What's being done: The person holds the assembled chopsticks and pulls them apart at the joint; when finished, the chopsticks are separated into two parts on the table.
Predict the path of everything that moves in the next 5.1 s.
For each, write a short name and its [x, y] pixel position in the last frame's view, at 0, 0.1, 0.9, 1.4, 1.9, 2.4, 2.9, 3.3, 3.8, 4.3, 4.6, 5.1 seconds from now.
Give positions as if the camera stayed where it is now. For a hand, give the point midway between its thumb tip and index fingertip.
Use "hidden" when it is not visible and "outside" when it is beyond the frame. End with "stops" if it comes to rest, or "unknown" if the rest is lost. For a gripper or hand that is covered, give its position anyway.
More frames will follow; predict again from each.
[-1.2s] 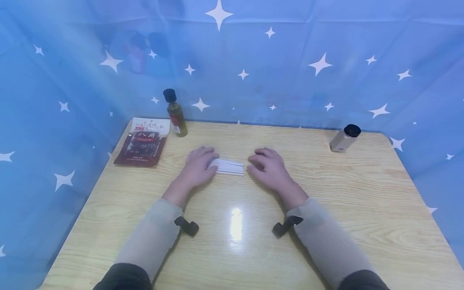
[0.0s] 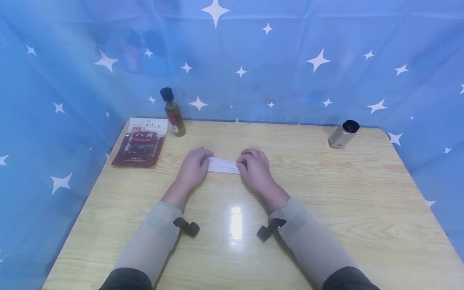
white chopstick half: [213, 158] [213, 158] [214, 156] [220, 158] [227, 158] [243, 161] [260, 162] [265, 161] [267, 160] stops
white chopstick half: [232, 162] [233, 161] [237, 157] [241, 159] [258, 160] [276, 161] [293, 162] [297, 162] stops
left hand: [216, 157] [217, 156] [218, 156] [226, 160] [232, 160] [246, 162] [263, 162] [268, 161] [270, 159] [272, 158] [274, 158] [274, 154]
right hand: [244, 164] [244, 162] [247, 157] [250, 161] [266, 161] [285, 162] [302, 163] [307, 163] [309, 162] [310, 160] [310, 159] [307, 154]

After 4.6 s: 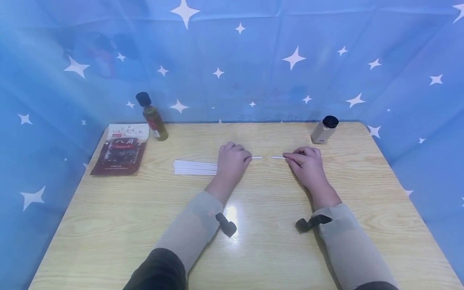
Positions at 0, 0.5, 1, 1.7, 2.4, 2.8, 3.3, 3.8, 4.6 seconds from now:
white chopstick half: hidden hidden hidden hidden [196, 163] [196, 163] [194, 164] [197, 163] [208, 167]
left hand: [257, 157] [257, 153] [242, 154] [217, 161] [196, 162] [198, 163] [198, 162] [202, 162] [216, 168]
right hand: [292, 157] [289, 152] [273, 155] [238, 162] [220, 166] [221, 165] [222, 165] [219, 163] [224, 168]

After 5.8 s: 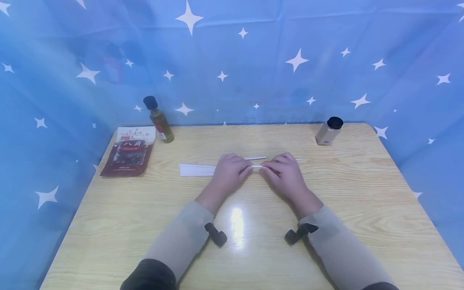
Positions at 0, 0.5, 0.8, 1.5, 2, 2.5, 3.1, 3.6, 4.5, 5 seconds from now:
white chopstick half: [251, 167] [250, 163] [256, 164] [263, 163] [264, 161] [261, 161] [250, 161] stops
white chopstick half: [263, 167] [285, 161] stops
left hand: [259, 167] [260, 163] [264, 164] [269, 163] [270, 161] [267, 160] [258, 158] [247, 159] [206, 165] [203, 166]
right hand: [267, 168] [291, 161] [290, 162] [287, 165] [286, 163] [287, 161] [280, 159] [257, 164] [233, 169] [225, 168]

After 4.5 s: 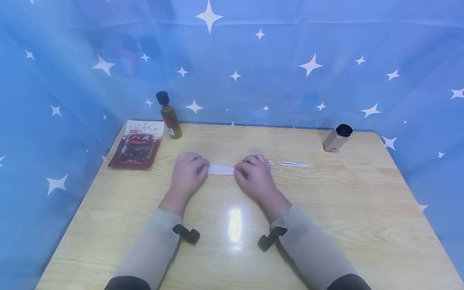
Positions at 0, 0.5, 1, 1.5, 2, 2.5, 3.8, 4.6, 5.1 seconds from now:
white chopstick half: hidden [208, 165] [208, 164] [207, 164] [210, 163] [217, 165] [273, 165] stops
white chopstick half: hidden [224, 166] [224, 167] [226, 168] [229, 167] [236, 167] [288, 167] [293, 165] [295, 168]
left hand: [214, 163] [210, 164] [211, 164] [211, 163] [214, 164] [224, 165] [278, 166] [276, 166] [273, 165]
right hand: [241, 169] [232, 167] [232, 169] [232, 169] [234, 167] [241, 167] [293, 168] [297, 167] [299, 168]

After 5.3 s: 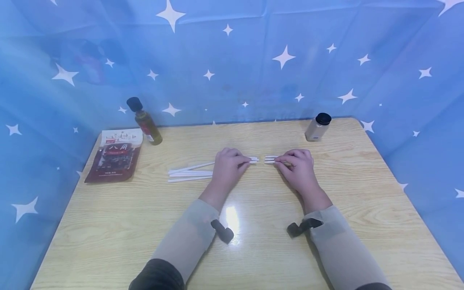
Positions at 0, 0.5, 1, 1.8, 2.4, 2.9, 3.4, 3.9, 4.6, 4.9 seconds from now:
white chopstick half: [181, 170] [181, 170] [181, 170] [181, 170] [181, 170] [176, 169] [177, 169] [176, 169] [191, 172] [205, 174]
white chopstick half: [204, 164] [204, 164] [204, 164] [204, 164] [204, 164] [195, 165] [196, 165] [196, 166] [210, 170] [224, 173]
left hand: [256, 161] [257, 161] [256, 158] [237, 166] [203, 166] [194, 167] [195, 167] [199, 167] [207, 171] [217, 172]
right hand: [282, 162] [282, 162] [281, 161] [253, 165] [226, 167] [217, 163] [215, 164] [215, 164] [226, 168] [237, 170]

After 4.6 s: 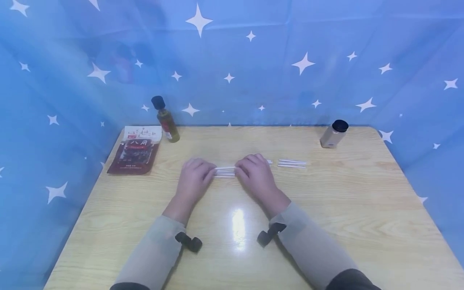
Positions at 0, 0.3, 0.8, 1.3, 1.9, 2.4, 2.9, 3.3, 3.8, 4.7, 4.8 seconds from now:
white chopstick half: [217, 168] [228, 171] [251, 170] [271, 168] [270, 169] [269, 170] [264, 166] stops
white chopstick half: [233, 168] [246, 171] [270, 171] [290, 170] [289, 171] [288, 172] [292, 168] stops
left hand: [221, 170] [231, 172] [254, 170] [274, 168] [274, 169] [273, 170] [269, 168] stops
right hand: [241, 169] [251, 171] [274, 171] [295, 170] [294, 171] [294, 172] [300, 169] stops

